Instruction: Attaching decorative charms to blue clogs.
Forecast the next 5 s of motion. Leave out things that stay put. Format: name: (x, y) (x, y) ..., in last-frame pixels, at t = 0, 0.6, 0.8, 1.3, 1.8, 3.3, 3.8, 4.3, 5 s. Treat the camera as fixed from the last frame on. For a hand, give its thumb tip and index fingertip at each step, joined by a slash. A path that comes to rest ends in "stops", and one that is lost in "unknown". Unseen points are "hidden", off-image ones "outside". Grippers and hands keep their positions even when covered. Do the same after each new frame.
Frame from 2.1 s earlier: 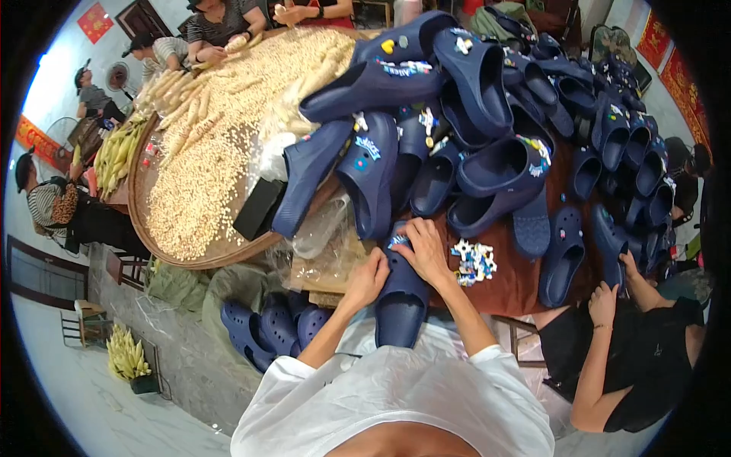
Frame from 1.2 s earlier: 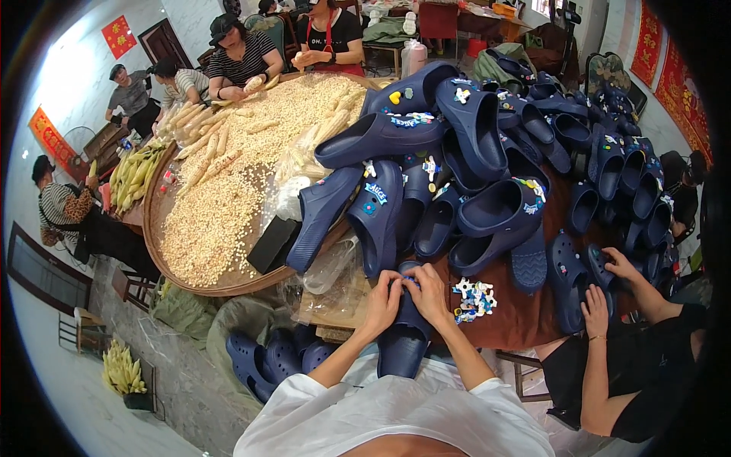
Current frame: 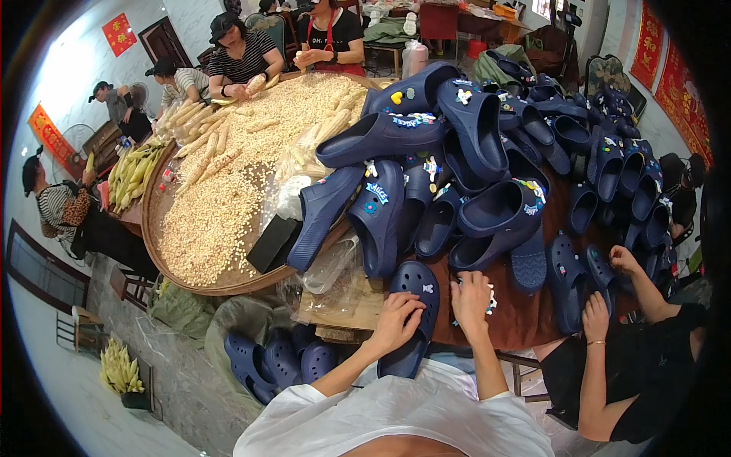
navy blue clog: (411, 315) (409, 320) (410, 320) (409, 316) (411, 315) (404, 321) (362, 329) (277, 366) (246, 378)
left hand: (420, 313)/(422, 306) (413, 311)/(414, 307) (414, 312)/(415, 309) (411, 311)/(413, 307) (412, 310)/(414, 307) (397, 348)/(383, 323) (366, 367)/(341, 344) (286, 380)/(283, 377) (256, 395)/(253, 392)
right hand: (458, 282)/(462, 274) (417, 291)/(423, 283) (421, 291)/(434, 285) (423, 287)/(434, 280) (430, 285)/(440, 286) (438, 334)/(444, 304) (393, 357)/(411, 317) (371, 357)/(364, 345) (389, 352)/(382, 344)

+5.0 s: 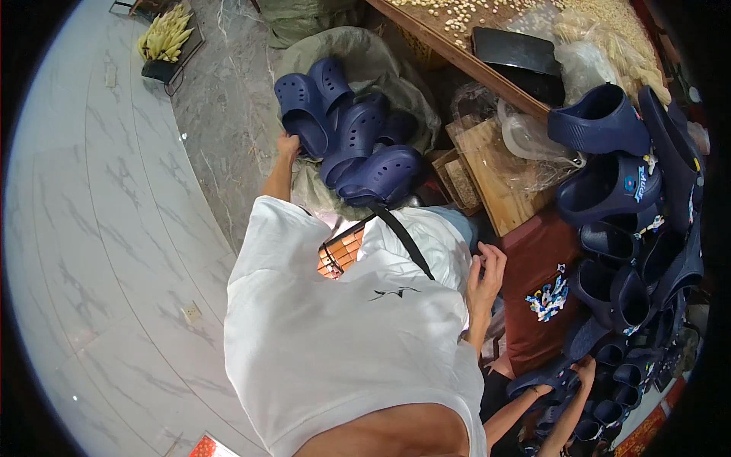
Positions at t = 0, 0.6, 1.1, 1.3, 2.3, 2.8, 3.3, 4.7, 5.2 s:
navy blue clog: (380, 176) (380, 176) (389, 175) (395, 182) (518, 263) (548, 278) (530, 260) stops
left hand: (295, 135)/(294, 129) (294, 147)/(290, 150) (359, 185)/(365, 193) (370, 175)/(376, 180) (480, 216)/(488, 216) (512, 250)/(514, 253) (534, 224)/(547, 237) (528, 248)/(537, 248) (524, 238)/(535, 241)

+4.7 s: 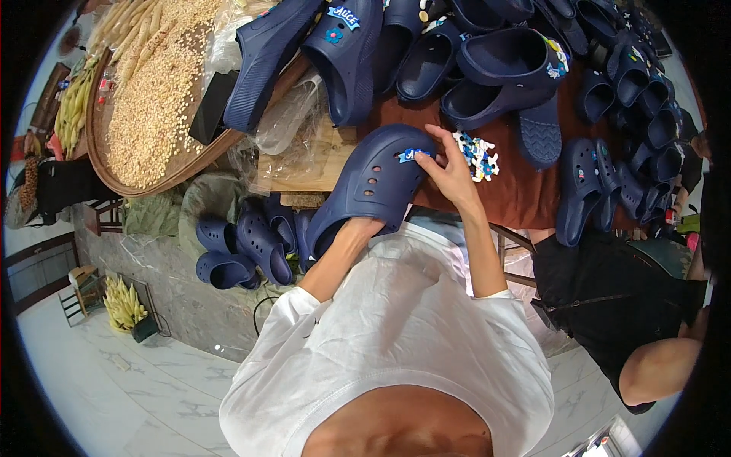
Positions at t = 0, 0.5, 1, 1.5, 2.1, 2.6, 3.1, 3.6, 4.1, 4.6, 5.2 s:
navy blue clog: (371, 189) (371, 187) (372, 178) stops
blue Alice banner charm: (415, 155) (402, 156) (392, 139) (396, 135) stops
left hand: (380, 169)/(392, 157) (369, 168)/(384, 156) (365, 165)/(377, 154) (370, 171)/(376, 158) (371, 166)/(378, 154) (373, 167)/(385, 156) stops
right hand: (416, 156)/(427, 128) (408, 155)/(414, 127) (398, 138)/(415, 118) (434, 140)/(434, 129) (422, 151)/(417, 147) (411, 156)/(415, 152) (408, 154)/(416, 149) (406, 156)/(413, 155) (414, 145)/(418, 137) (413, 145)/(417, 140) (426, 147)/(427, 139)

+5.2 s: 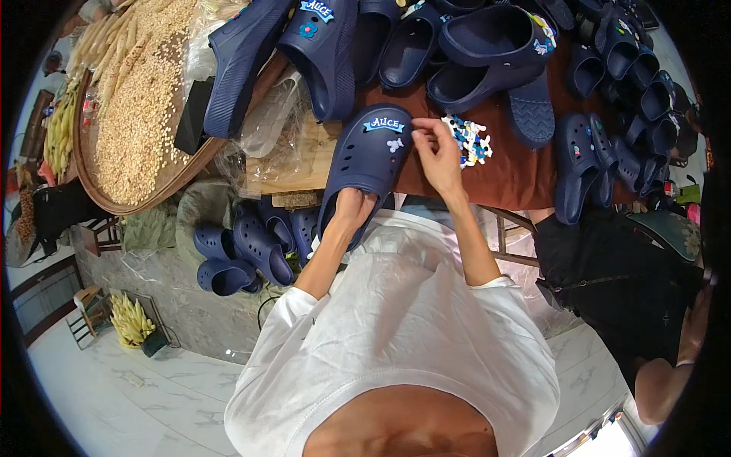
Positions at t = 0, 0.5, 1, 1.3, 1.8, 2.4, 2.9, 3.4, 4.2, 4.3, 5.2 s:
blue Alice banner charm: (385, 123) (385, 123) (380, 114) (381, 115) (384, 117) (383, 116) (383, 117) (384, 117) hidden hidden (416, 149)
blue Alice banner charm: hidden hidden (430, 137) (401, 161) (399, 165) (395, 162) (396, 161) (397, 163) hidden hidden hidden
white and blue cartoon charm: hidden hidden hidden hidden hidden hidden hidden (459, 162) (376, 167) stops
right hand: (415, 134)/(416, 126) (445, 133)/(443, 117) (434, 135)/(438, 124) (401, 157)/(401, 146) (397, 160)/(405, 154) (398, 164)/(403, 158) (406, 172)/(405, 164) (459, 165)/(466, 158) (382, 165)/(377, 151) (384, 165)/(378, 153) (387, 179)/(386, 164)

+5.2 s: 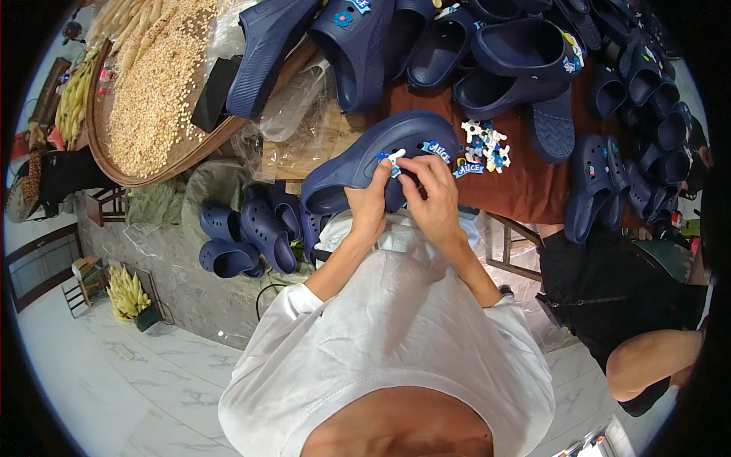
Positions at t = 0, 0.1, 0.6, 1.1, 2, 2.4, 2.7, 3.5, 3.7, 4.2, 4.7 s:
navy blue clog: (228, 258) (228, 258) (228, 258) (228, 258) (228, 258) (228, 258) (228, 258) (230, 257) (232, 259) (187, 246) (315, 216)
navy blue clog: (377, 159) (375, 158) (379, 158) (383, 159) (439, 9) (434, 40) (455, 57) (447, 70) stops
blue Alice banner charm: (436, 151) (434, 149) (425, 137) (415, 128) outside (468, 17) (504, 39) (501, 60) stops
small lilac charm: hidden hidden (423, 161) (419, 150) outside (476, 41) hidden hidden hidden (495, 80) (495, 80)
blue Alice banner charm: hidden hidden (406, 183) (408, 173) (478, 28) (467, 65) hidden hidden hidden (479, 98) (479, 98)
white and blue cartoon charm: (392, 161) (391, 159) (375, 146) (371, 147) (423, 7) (421, 41) (455, 48) (457, 63) stops
left hand: (386, 162)/(379, 153) (386, 159)/(380, 152) (349, 156)/(370, 144) (361, 160)/(377, 144) (446, 35)/(443, 23) (448, 64)/(437, 55) (461, 90)/(446, 72) (224, 268)/(210, 268) (212, 260)/(211, 260) (177, 260)/(178, 248) (257, 208)/(271, 202)
right hand: (406, 177)/(406, 163) (401, 176)/(400, 161) (450, 175)/(449, 165) (453, 175)/(453, 161) (441, 166)/(443, 153) (432, 171)/(431, 160) (443, 165)/(441, 155) (426, 169)/(419, 161) (430, 170)/(424, 162) (425, 170)/(420, 163) (444, 198)/(441, 191)

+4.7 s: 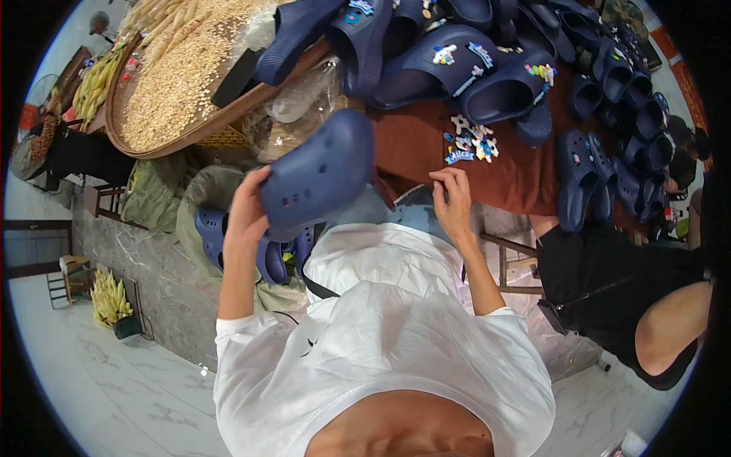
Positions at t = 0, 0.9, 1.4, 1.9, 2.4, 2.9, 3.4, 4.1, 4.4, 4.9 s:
navy blue clog: (316, 177) (383, 149) (384, 147) (385, 146) (385, 143) (382, 157) (385, 155) (391, 153) stops
navy blue clog: (434, 69) (434, 69) (434, 69) (434, 69) (434, 69) (434, 69) (445, 62) (452, 46) stops
blue Alice banner charm: (481, 54) (481, 54) (481, 54) (481, 54) (481, 54) (481, 54) (484, 50) (477, 17) stops
small lilac charm: (477, 71) (477, 71) (477, 71) (477, 71) (477, 71) (477, 71) (483, 67) (484, 36) stops
white and blue cartoon charm: (444, 54) (444, 54) (444, 54) (444, 54) (444, 54) (444, 54) (444, 51) (441, 32) stops
blue Alice banner charm: (460, 157) (457, 160) (410, 174) (412, 172) (401, 174) (403, 175) (402, 178) (406, 177) (408, 176) (407, 182)
left hand: (261, 169)/(275, 167) (389, 163)/(388, 154) (386, 166)/(392, 161) (390, 173)/(390, 164) (386, 179)/(380, 164) (388, 184)/(382, 172) (387, 184)/(379, 172) (388, 180)/(383, 165) stops
right hand: (439, 184)/(436, 176) (461, 164)/(464, 159) (413, 169)/(413, 167) (413, 168)/(415, 168) (411, 171)/(414, 164) (442, 104)/(467, 79) (447, 84)/(443, 66) (440, 67)/(442, 40) (456, 94)/(462, 78) (492, 90)/(508, 92)

